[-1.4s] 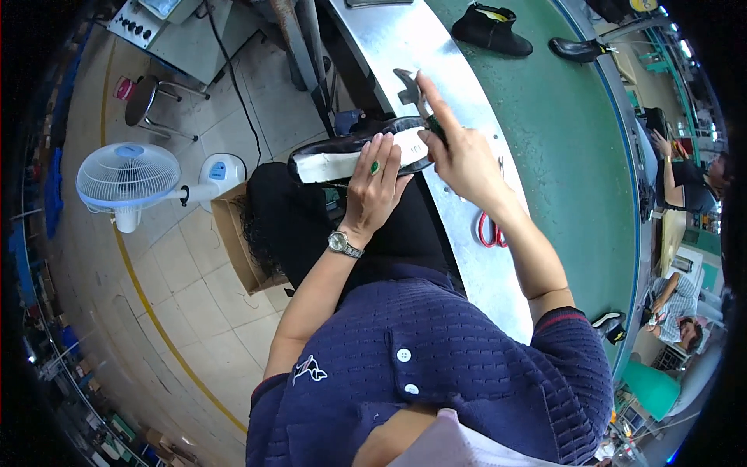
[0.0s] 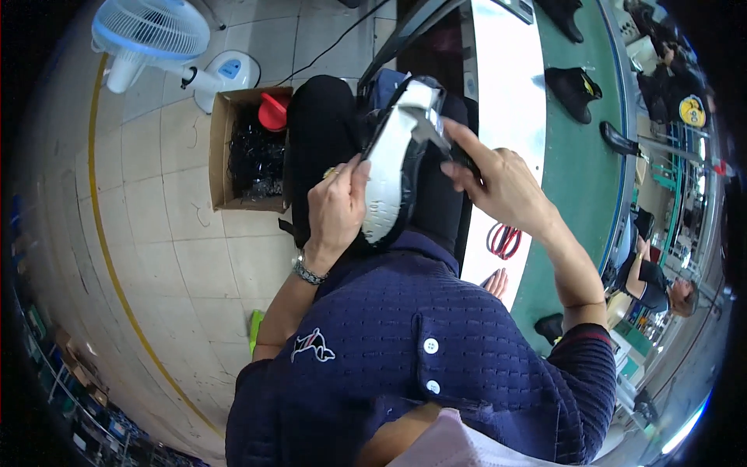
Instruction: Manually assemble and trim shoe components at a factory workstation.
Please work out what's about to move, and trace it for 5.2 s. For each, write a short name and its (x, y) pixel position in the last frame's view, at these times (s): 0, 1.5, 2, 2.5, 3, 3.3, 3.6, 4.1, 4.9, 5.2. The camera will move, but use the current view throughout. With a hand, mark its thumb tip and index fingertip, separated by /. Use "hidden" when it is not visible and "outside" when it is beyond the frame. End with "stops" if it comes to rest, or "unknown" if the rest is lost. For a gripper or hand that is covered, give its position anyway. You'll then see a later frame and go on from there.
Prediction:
black ankle boot on a last: (397, 161) (399, 164) (396, 164) (402, 163) (406, 161) (408, 159) (409, 159) (404, 165) (408, 158) (412, 152)
green-handled lasting pliers: (444, 140) (439, 84) (423, 118) (413, 141) (413, 203) (423, 206) (405, 169) (410, 150) (391, 231) (403, 222)
left hand: (366, 164)/(359, 160) (405, 143)/(405, 112) (401, 145)/(402, 115) (399, 168)/(395, 123) (363, 149)/(401, 146) (389, 169)/(387, 135) (396, 190)/(385, 141) (372, 181)/(381, 156) (401, 228)/(405, 213) (410, 232)/(411, 219)
right hand: (454, 168)/(448, 114) (447, 121)/(426, 74) (435, 136)/(416, 87) (424, 166)/(409, 111) (445, 213)/(393, 188) (441, 218)/(400, 188) (421, 193)/(392, 148) (426, 177)/(400, 122) (418, 241)/(371, 219) (424, 241)/(379, 218)

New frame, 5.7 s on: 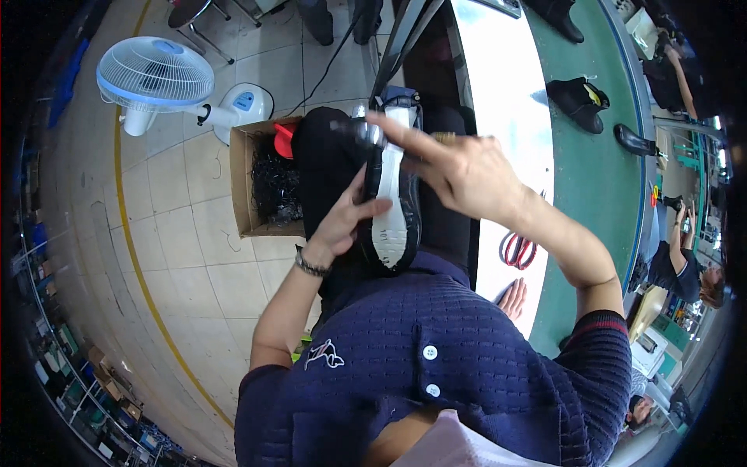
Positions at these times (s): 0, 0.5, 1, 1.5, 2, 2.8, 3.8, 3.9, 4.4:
black ankle boot on a last: (391, 187) (401, 165) (412, 198) (415, 221) (398, 224) (463, 211) (626, 231) (610, 233) (599, 238)
green-handled lasting pliers: (391, 142) (501, 146) (462, 247) (472, 262) (492, 233) (536, 198) stops
left hand: (393, 206)/(390, 173) (411, 216)/(391, 140) (394, 207)/(398, 147) (434, 202)/(410, 174) (379, 139)/(423, 192) (513, 113)/(486, 236) (450, 40)/(491, 126) (421, 54)/(453, 118) (409, 103)/(419, 125)
right hand: (416, 167)/(380, 120) (507, 142)/(480, 135) (450, 236)/(444, 255) (441, 264)/(473, 279) (470, 214)/(479, 226) (504, 179)/(498, 128) (648, 241)/(656, 261) (613, 248)/(624, 264) (572, 121)/(589, 123)

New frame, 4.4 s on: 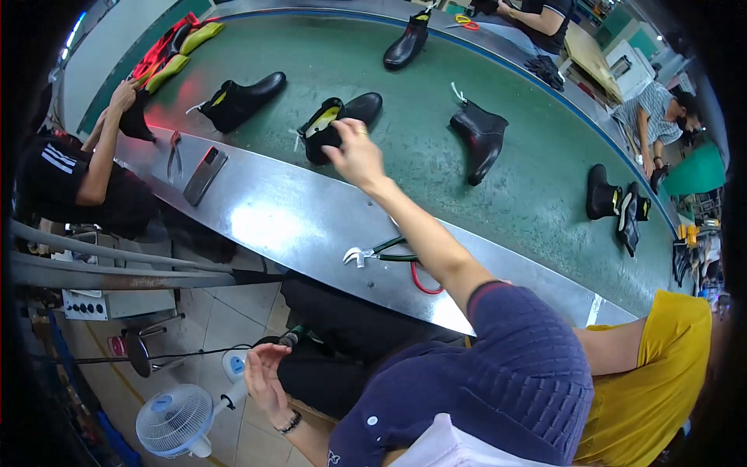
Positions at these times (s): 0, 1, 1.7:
green-handled lasting pliers: (378, 251) hidden (363, 259)
black ankle boot on a last: (338, 125) (317, 308) (297, 358)
left hand: (248, 358)/(269, 349) (351, 387)/(280, 341) (327, 399)/(304, 379)
right hand: (329, 151)/(337, 127) (237, 341)/(253, 332) (357, 257)/(347, 233)

